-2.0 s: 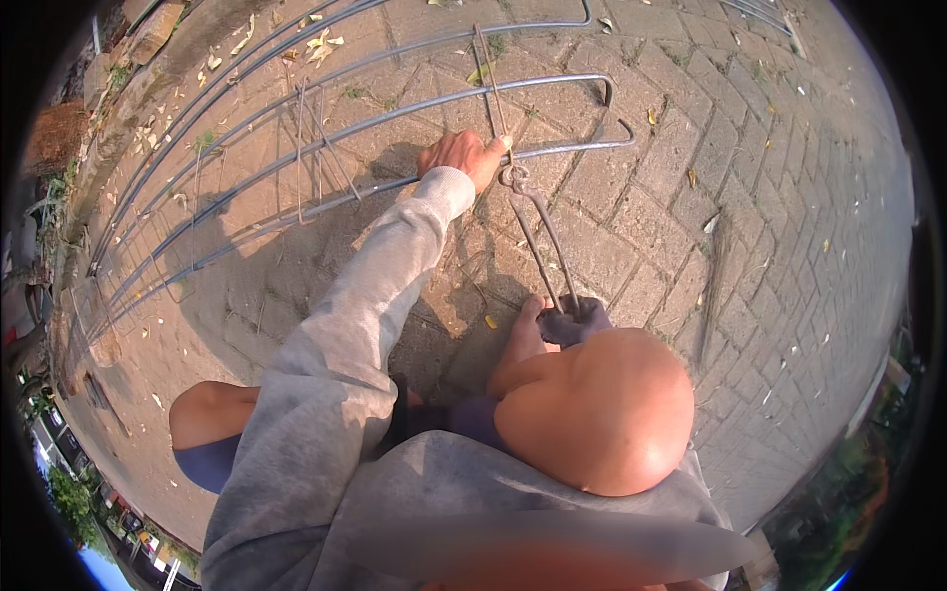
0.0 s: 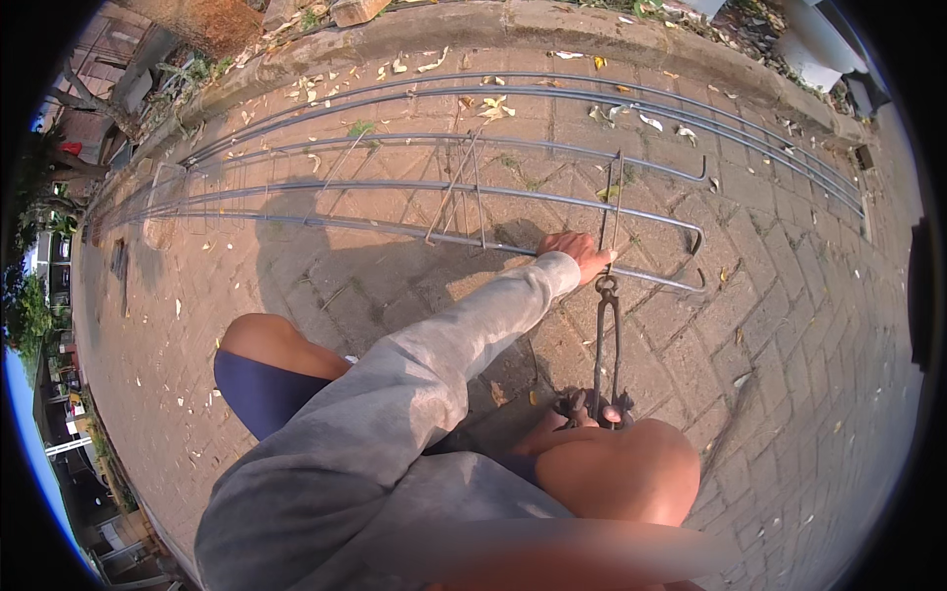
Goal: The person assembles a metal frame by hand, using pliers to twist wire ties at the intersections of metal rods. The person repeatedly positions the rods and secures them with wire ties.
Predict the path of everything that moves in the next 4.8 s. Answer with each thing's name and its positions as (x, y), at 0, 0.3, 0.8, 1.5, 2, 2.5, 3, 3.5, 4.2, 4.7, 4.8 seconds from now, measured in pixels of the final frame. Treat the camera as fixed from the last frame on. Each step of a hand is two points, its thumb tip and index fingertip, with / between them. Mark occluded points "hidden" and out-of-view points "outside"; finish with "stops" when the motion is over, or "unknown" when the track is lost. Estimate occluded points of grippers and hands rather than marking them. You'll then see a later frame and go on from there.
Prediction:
long steel tying pliers: (608, 343) (608, 334) (612, 331) (632, 327) (624, 330) (614, 341) (611, 337) (611, 333) (608, 334) stops
steel rebar frame with hooked rods: (459, 188) (488, 179) stops
right hand: (605, 387)/(594, 385) (609, 396)/(601, 392) (606, 393)/(600, 385) (642, 389)/(639, 402) (624, 392)/(620, 413) (615, 398)/(605, 406) (610, 394)/(596, 392) (612, 387)/(596, 400) (610, 391)/(596, 397) (587, 395)/(590, 390) (580, 403)/(590, 392)

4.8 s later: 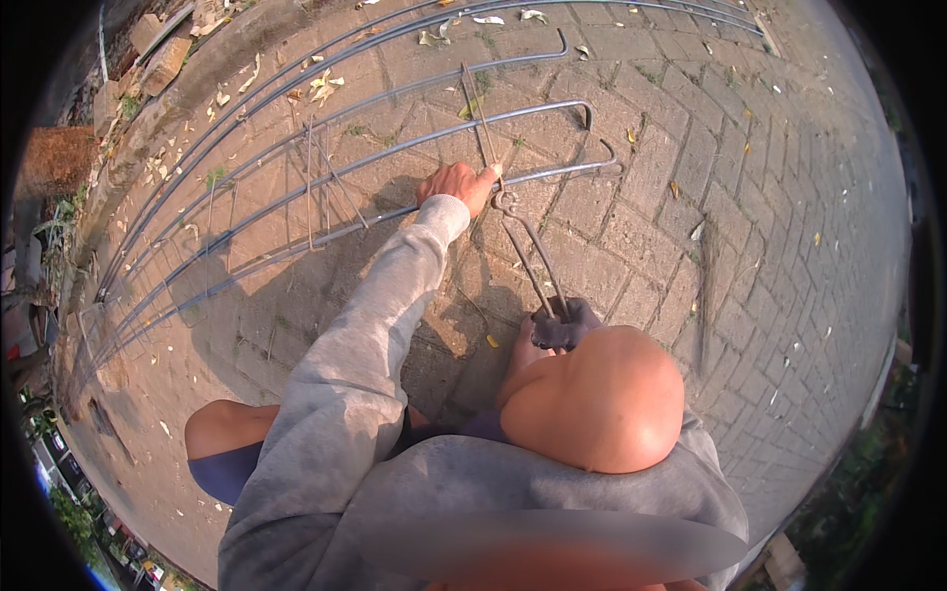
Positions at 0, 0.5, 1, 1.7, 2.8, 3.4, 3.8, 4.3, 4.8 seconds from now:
long steel tying pliers: (530, 253) (536, 250) (535, 289) hidden (558, 289) stops
steel rebar frame with hooked rods: (348, 168) (349, 167) (350, 165) (322, 179) (347, 169) (344, 174) (400, 156) stops
left hand: (497, 172)/(466, 198) (495, 172)/(465, 195) (495, 171)/(463, 199) (472, 167)/(434, 188) (496, 177)/(466, 206) (440, 77)/(426, 82) (455, 70)/(448, 72) stops
right hand: (541, 330)/(548, 313) (559, 305)/(562, 301) (586, 327)/(594, 300) (618, 296)/(603, 242) (489, 73)/(495, 64) (453, 84)/(462, 92) (482, 77)/(488, 72) (565, 62)/(564, 54) (561, 52)/(559, 59)

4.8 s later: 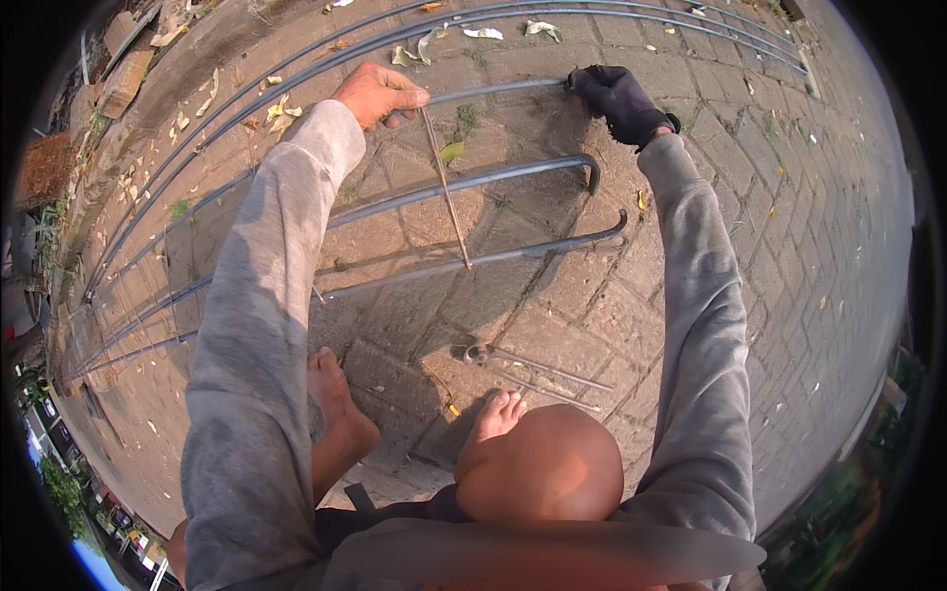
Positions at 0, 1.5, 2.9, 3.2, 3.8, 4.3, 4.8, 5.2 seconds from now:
long steel tying pliers: (530, 372) (530, 372) (530, 372) (530, 372) (522, 372) (624, 333) (647, 267) (647, 267)
steel rebar frame with hooked rods: (363, 211) (372, 203) (364, 214) (368, 206) (371, 195) (367, 197) (402, 200) (488, 192)
left hand: (429, 98)/(419, 100) (423, 96)/(420, 94) (435, 106)/(440, 97) (433, 101)/(435, 97) (419, 94)/(422, 94) (411, 98)/(411, 96) (423, 109)/(426, 110) (444, 120)/(434, 126)
right hand: (573, 81)/(570, 86) (600, 192)/(596, 212) (598, 301)/(605, 289) (621, 362)/(621, 351) (535, 383)/(545, 357) (598, 360)/(621, 352) (666, 313)/(672, 308) (743, 207)/(730, 188)

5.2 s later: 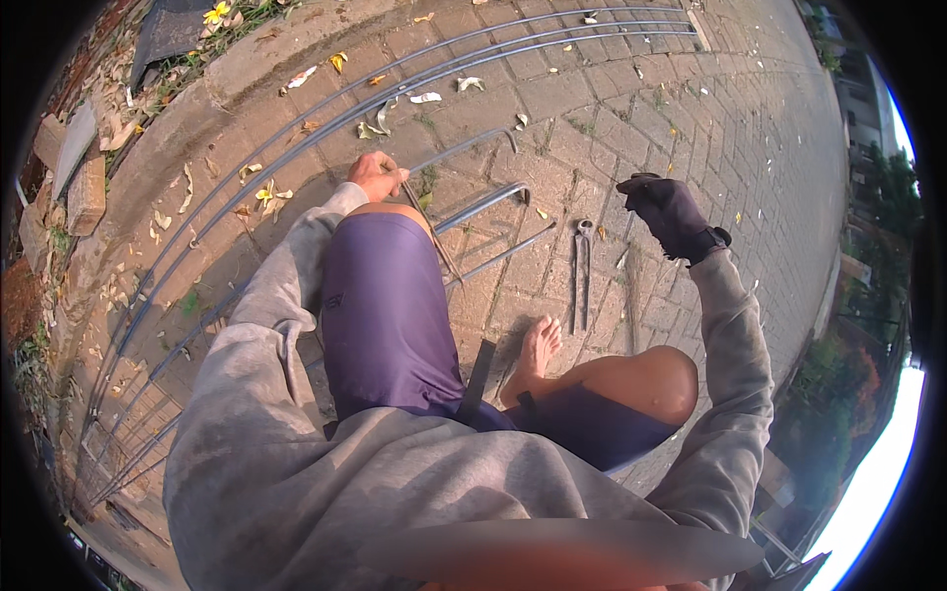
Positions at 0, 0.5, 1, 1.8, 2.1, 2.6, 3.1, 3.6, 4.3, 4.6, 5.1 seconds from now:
steel rebar frame with hooked rods: (451, 220) (384, 265) (370, 268) (370, 271) (374, 270) (383, 264) (383, 263) (382, 264) (385, 261) stops
thin wire tie: hidden hidden (406, 178) (397, 174) (389, 170) (397, 166) (408, 164) (418, 162) (421, 159) (422, 158) hidden
left hand: (405, 173)/(396, 177) (409, 174)/(395, 182) (401, 169)/(386, 178) (393, 166)/(386, 173) (374, 158)/(368, 140) (396, 153)/(393, 119) (413, 158)/(422, 129) (418, 160)/(415, 163) (419, 153)/(412, 135) (417, 157)/(413, 146) (400, 159)/(394, 152)
right hand: (634, 203)/(624, 191) (534, 177)/(526, 182) (408, 178)/(409, 184) (399, 175)/(399, 180) (399, 177)/(398, 178) (401, 182)/(404, 183) (407, 179)/(405, 178) (398, 183)/(398, 181) (403, 183)/(402, 178) (406, 178)/(402, 174) (412, 182)/(410, 177)

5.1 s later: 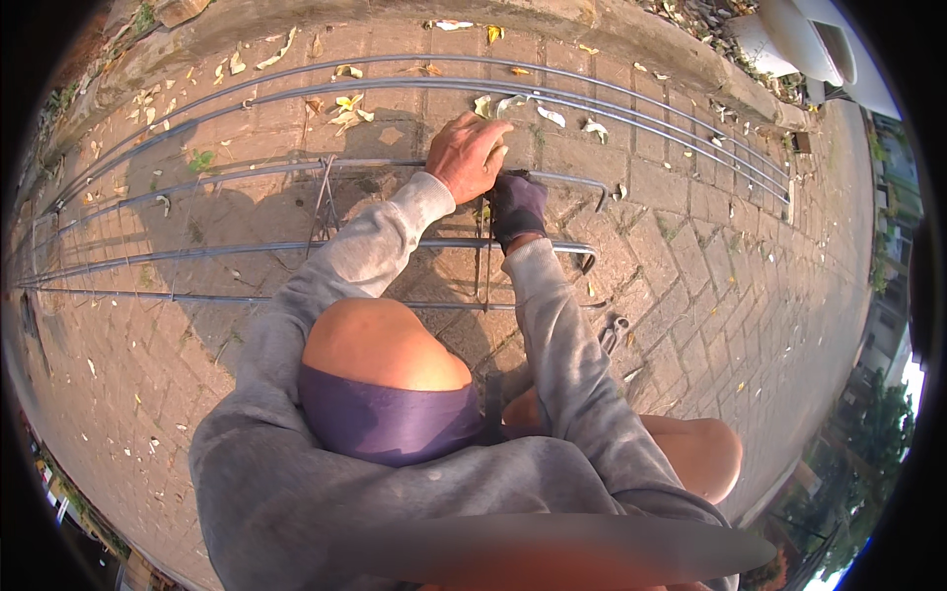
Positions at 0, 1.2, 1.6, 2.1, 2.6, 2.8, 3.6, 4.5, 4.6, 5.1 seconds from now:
steel rebar frame with hooked rods: (422, 242) (420, 246) (397, 243) (404, 241) (403, 239) (401, 241) (396, 243) (385, 245) (389, 246) (415, 245)
left hand: (499, 153)/(498, 143) (462, 180)/(465, 175) (495, 167)/(486, 167) (477, 152)/(465, 146) (494, 156)/(494, 151) (492, 159)/(493, 159) (480, 172)/(474, 168) (480, 176)/(479, 171) (486, 177)/(487, 172) (506, 173)/(497, 169)
right hand: (491, 186)/(490, 181) (499, 175)/(504, 186) (491, 179)/(504, 182) (492, 167)/(496, 179) (490, 182)/(488, 173) (494, 178)/(492, 175) (492, 192)/(491, 194) (492, 195)/(492, 203) (504, 194)/(506, 199) (482, 198)/(496, 175)

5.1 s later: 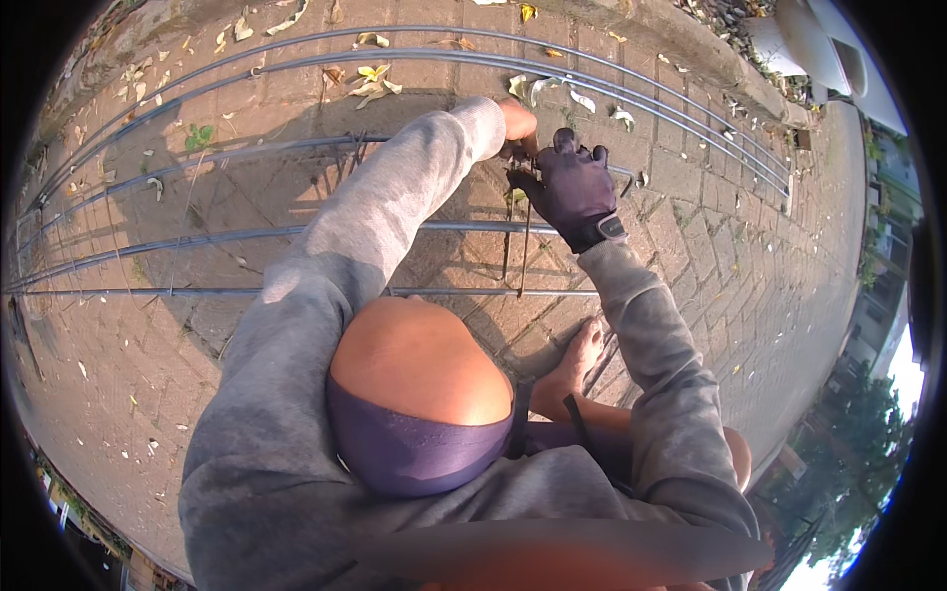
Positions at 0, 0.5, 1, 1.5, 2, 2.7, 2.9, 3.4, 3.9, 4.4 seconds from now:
left hand: (534, 155)/(522, 150) (532, 149)/(521, 145) (534, 152)/(524, 154) (532, 160)/(520, 159) (529, 154)/(529, 151) (513, 141)/(507, 143) (507, 141)/(500, 142) (503, 143)/(498, 145) (505, 146)/(503, 150) (517, 145)/(512, 150)
right hand: (518, 180)/(531, 157) (527, 153)/(543, 163) (546, 177)/(552, 184) (542, 143)/(539, 141) (540, 182)/(535, 177) (660, 248)/(651, 255) (624, 177)/(608, 183) (613, 168)/(604, 188) (628, 331)/(641, 334) (581, 322)/(584, 321)

